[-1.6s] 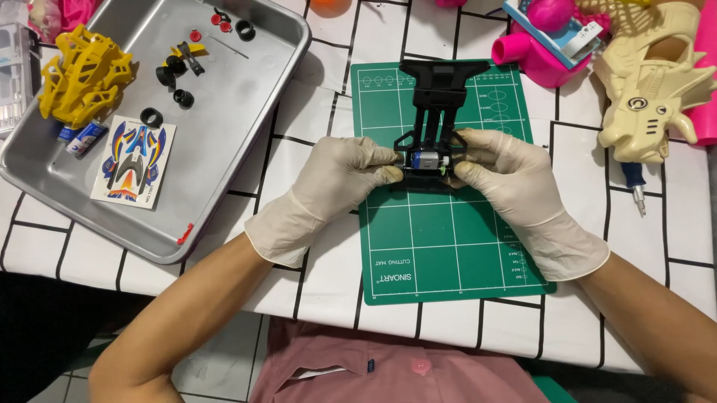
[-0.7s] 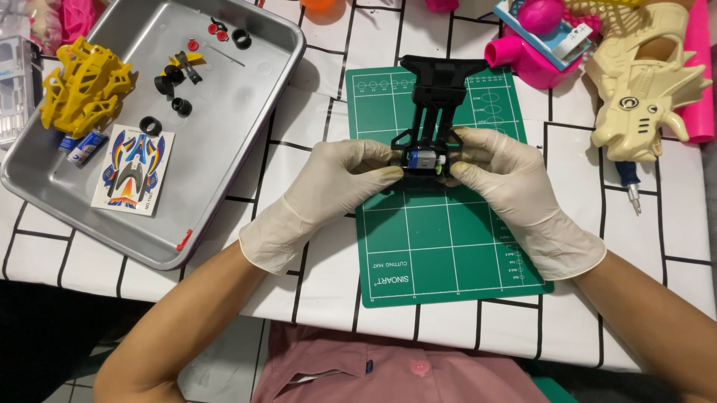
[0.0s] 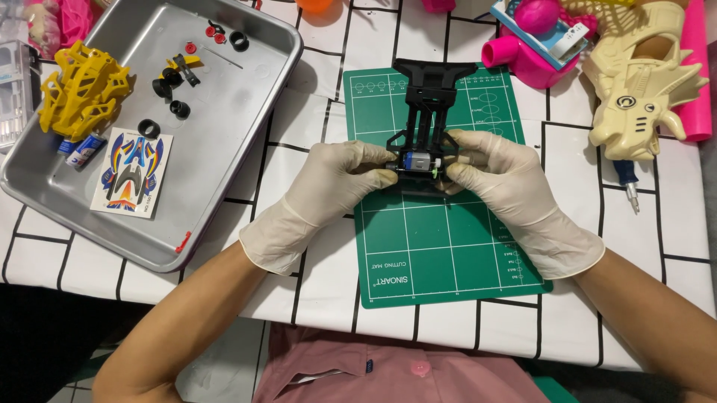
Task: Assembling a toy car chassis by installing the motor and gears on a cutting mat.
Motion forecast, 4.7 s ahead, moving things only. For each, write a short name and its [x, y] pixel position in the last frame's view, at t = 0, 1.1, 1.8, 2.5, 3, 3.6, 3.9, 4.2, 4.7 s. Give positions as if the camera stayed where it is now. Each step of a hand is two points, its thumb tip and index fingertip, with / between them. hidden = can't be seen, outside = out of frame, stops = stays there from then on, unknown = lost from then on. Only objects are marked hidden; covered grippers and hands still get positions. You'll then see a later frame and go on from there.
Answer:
right hand: [449, 168]/[445, 136] [441, 175]/[444, 139] [444, 169]/[442, 137] [448, 171]/[444, 136] [437, 187]/[439, 138] [439, 184]/[442, 135] stops

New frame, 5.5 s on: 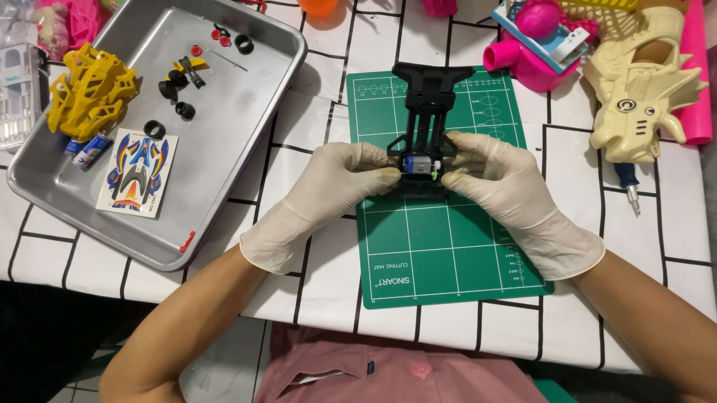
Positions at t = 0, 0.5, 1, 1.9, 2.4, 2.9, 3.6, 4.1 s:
black toy car chassis with motor: [426, 127] [426, 124] [442, 124] [477, 130] [474, 137] [480, 131] [494, 118] [490, 126]
small black rubber tire: [167, 90] [167, 90] [167, 90] [167, 90] [170, 89] [326, 122] [429, 161] [439, 171]
left hand: [397, 186]/[398, 172] [396, 184]/[396, 166] [413, 185]/[412, 163] [331, 158]/[327, 124] [174, 84]/[158, 71] [340, 137]/[352, 100] [435, 176]/[435, 144] [443, 189]/[439, 152]
right hand: [442, 182]/[446, 137] [439, 177]/[442, 135] [436, 183]/[451, 126] [442, 185]/[465, 128] [440, 194]/[460, 124] [444, 183]/[463, 129] [451, 166]/[478, 124] [449, 174]/[474, 131]

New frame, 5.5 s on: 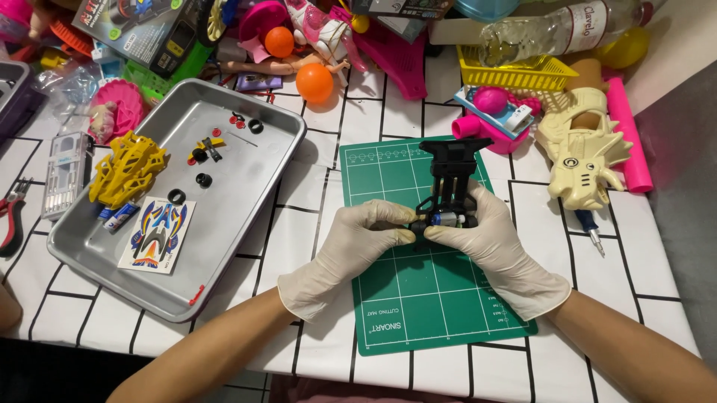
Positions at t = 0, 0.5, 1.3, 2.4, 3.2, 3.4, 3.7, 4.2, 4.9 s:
black toy car chassis with motor: [450, 187] [448, 188] [450, 190] [458, 174] [456, 179] [457, 181] [457, 183] [457, 184] [451, 189]
right hand: [423, 234]/[440, 191] [422, 233]/[438, 187] [423, 232]/[437, 191] [421, 217]/[439, 182] [415, 225]/[434, 186] [416, 224]/[436, 188] [417, 226]/[439, 191] [420, 228]/[437, 182] [415, 237]/[435, 192]

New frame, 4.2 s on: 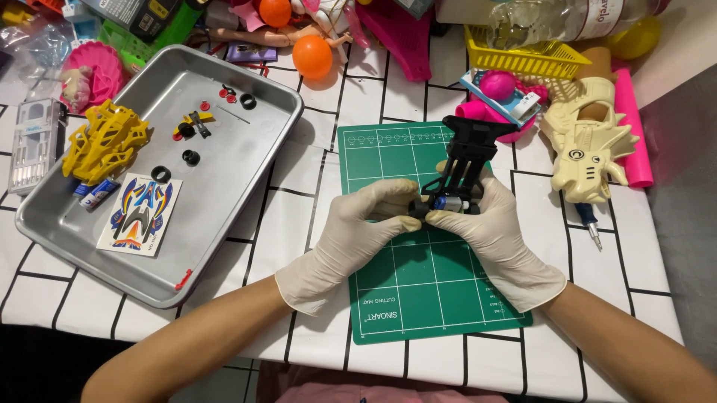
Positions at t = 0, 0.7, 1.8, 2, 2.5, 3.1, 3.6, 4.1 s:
black toy car chassis with motor: [463, 170] [456, 175] [457, 183] [456, 183] [453, 182] [453, 181] [456, 172] [450, 175]
left hand: [427, 222]/[419, 191] [421, 223]/[419, 205] [419, 230]/[413, 205] [418, 230]/[412, 205] [414, 226]/[412, 206] [418, 227]/[414, 205] [415, 218]/[412, 196] [414, 224]/[413, 206]
right hand: [423, 214]/[442, 168] [416, 224]/[439, 178] [412, 225]/[441, 190] [415, 225]/[443, 190] [415, 223]/[440, 190] [416, 223]/[442, 186] [420, 211]/[442, 170] [419, 220]/[440, 177]

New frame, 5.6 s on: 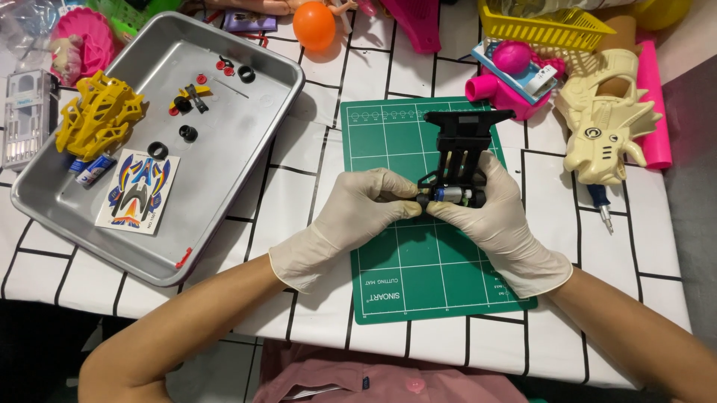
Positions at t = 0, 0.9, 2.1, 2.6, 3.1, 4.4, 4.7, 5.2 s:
black toy car chassis with motor: [458, 161] [456, 153] [456, 152] [455, 152] [457, 149] [458, 157] [458, 156] [457, 145]
left hand: [422, 212]/[421, 192] [424, 207]/[422, 185] [418, 198]/[421, 192] [425, 203]/[426, 198] [424, 207]/[419, 185] [420, 204]/[422, 203] [420, 202]/[421, 204] [426, 207]/[427, 178]
right hand: [423, 205]/[448, 164] [426, 203]/[446, 157] [426, 203]/[444, 157] [426, 203]/[443, 157] [428, 200]/[447, 154] [428, 208]/[445, 160] [428, 205]/[445, 158] [433, 196]/[446, 147]

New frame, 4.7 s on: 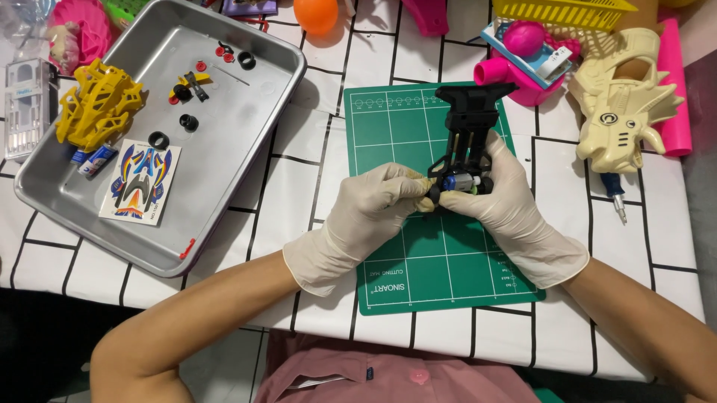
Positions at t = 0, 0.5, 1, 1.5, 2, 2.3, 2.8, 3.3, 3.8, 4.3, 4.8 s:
black toy car chassis with motor: [466, 143] [466, 132] [464, 137] [465, 139] [469, 135] [467, 128] [453, 131] [446, 128] [427, 142] [415, 133] [414, 133]
small black rubber tire: [434, 193] [433, 182] [433, 189] [434, 191] [437, 186] [427, 172] [410, 161] [400, 163] [390, 185] [387, 181] [386, 181]
left hand: [426, 192]/[427, 194] [433, 198]/[433, 167] [433, 196]/[436, 180] [432, 193]/[435, 184] [433, 188]/[434, 180] [428, 182]/[427, 155] [414, 166]/[415, 152] [403, 163]/[405, 142] [402, 153]/[407, 158] [391, 145]/[396, 151] [389, 144]/[394, 153]
right hand: [435, 195]/[453, 146] [440, 185]/[454, 135] [434, 201]/[451, 129] [436, 199]/[454, 131] [439, 192]/[459, 131] [456, 168]/[453, 125] [460, 164]/[444, 122] [438, 189]/[440, 121] [436, 189]/[440, 135] [437, 188]/[449, 135] [436, 190]/[450, 125]

